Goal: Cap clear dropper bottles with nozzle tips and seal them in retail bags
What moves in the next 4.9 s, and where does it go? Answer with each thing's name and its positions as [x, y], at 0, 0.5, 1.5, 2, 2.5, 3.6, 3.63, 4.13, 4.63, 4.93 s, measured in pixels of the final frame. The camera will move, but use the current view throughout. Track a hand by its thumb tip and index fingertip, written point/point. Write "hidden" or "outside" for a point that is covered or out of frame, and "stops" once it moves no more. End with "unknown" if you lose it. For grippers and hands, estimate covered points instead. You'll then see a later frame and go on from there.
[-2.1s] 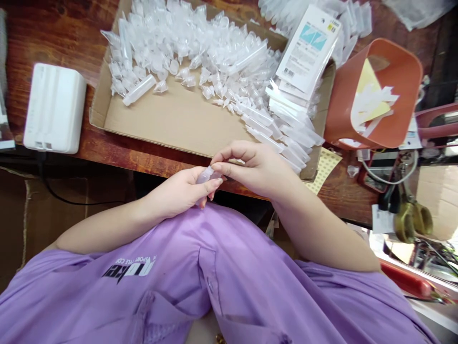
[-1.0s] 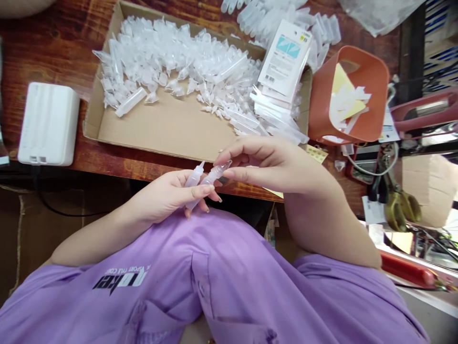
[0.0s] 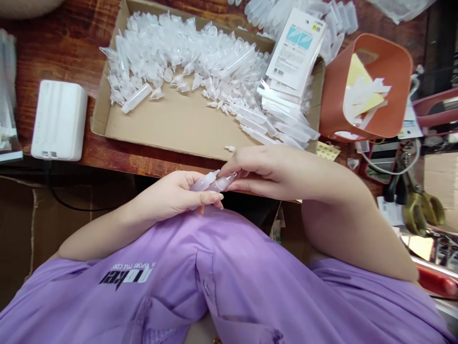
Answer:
pair of clear dropper bottles: [209, 184] [197, 181] [192, 182] [219, 185] [232, 204] [229, 198] [229, 198] [239, 174] [309, 168] [319, 178]
clear plastic bottle cap: [230, 178] [217, 174] [205, 163] hidden hidden hidden hidden [257, 152] [314, 156] [348, 158]
clear plastic bottle cap: hidden hidden hidden [232, 171] hidden [238, 191] [238, 190] [246, 147] [298, 152] [328, 155]
left hand: [226, 196]/[220, 203] [215, 191]/[210, 200] [210, 177]/[210, 184] [240, 193]/[219, 202] [259, 214]/[230, 225] [256, 210]/[226, 222] [256, 210]/[226, 221] [265, 160]/[261, 174] [360, 175]/[318, 183] [319, 32]/[298, 38]
right hand: [227, 188]/[217, 183] [210, 183]/[205, 178] [194, 109]/[189, 109] [228, 177]/[225, 176] [241, 189]/[233, 192] [243, 199]/[232, 193] [242, 198]/[231, 193] [324, 139]/[281, 149] [305, 188]/[272, 195] [317, 191]/[277, 196]

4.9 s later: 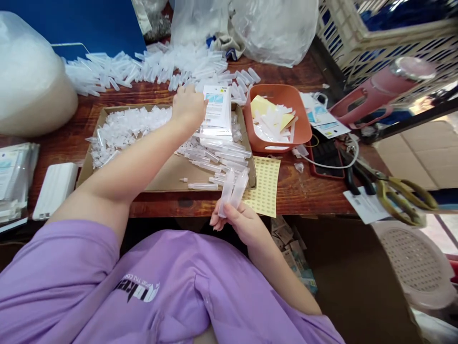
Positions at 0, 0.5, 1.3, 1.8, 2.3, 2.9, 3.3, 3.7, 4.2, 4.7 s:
pair of clear dropper bottles: [233, 193] [225, 199] [201, 207] [182, 216] [171, 205] [168, 215] hidden hidden hidden hidden
clear plastic bottle cap: [244, 175] [232, 183] [207, 186] hidden hidden hidden hidden hidden hidden hidden
clear plastic bottle cap: [231, 175] [222, 182] [194, 187] hidden hidden hidden hidden hidden hidden hidden
clear retail bag with printed card: [216, 107] [217, 108] [183, 137] [166, 156] [160, 172] [155, 184] [158, 190] [159, 193] [166, 196] [168, 183]
white adhesive backing strip: hidden hidden [186, 200] [186, 209] [178, 217] [171, 231] [172, 244] [174, 243] [174, 243] [168, 232]
left hand: [211, 104]/[205, 107] [220, 107]/[198, 100] [169, 138]/[184, 132] [154, 161]/[172, 160] [160, 184]/[167, 173] [159, 194]/[168, 184] [162, 205]/[167, 191] [162, 207]/[166, 196] [164, 207]/[173, 202] [166, 214]/[172, 205]
right hand: [224, 204]/[214, 215] [218, 207]/[212, 220] [194, 224]/[192, 236] [178, 225]/[179, 243] [177, 219]/[178, 235] [168, 223]/[172, 189] [175, 201]/[175, 190] [176, 203]/[176, 190] [184, 216]/[174, 199] [167, 231]/[164, 228]

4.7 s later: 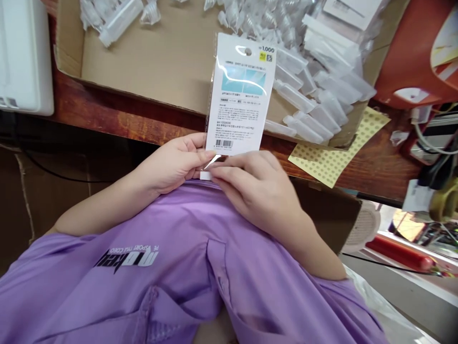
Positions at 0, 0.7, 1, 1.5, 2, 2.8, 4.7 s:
white adhesive backing strip: [222, 177] [316, 167] [457, 72] outside hidden hidden hidden
left hand: [223, 152]/[236, 140] [219, 147]/[228, 138] [225, 144]/[233, 135] [227, 139]/[232, 137] [228, 144]/[231, 141] [229, 145]/[228, 139] [221, 148]/[220, 149]
right hand: [220, 176]/[215, 171] [354, 162]/[349, 165] outside outside unknown

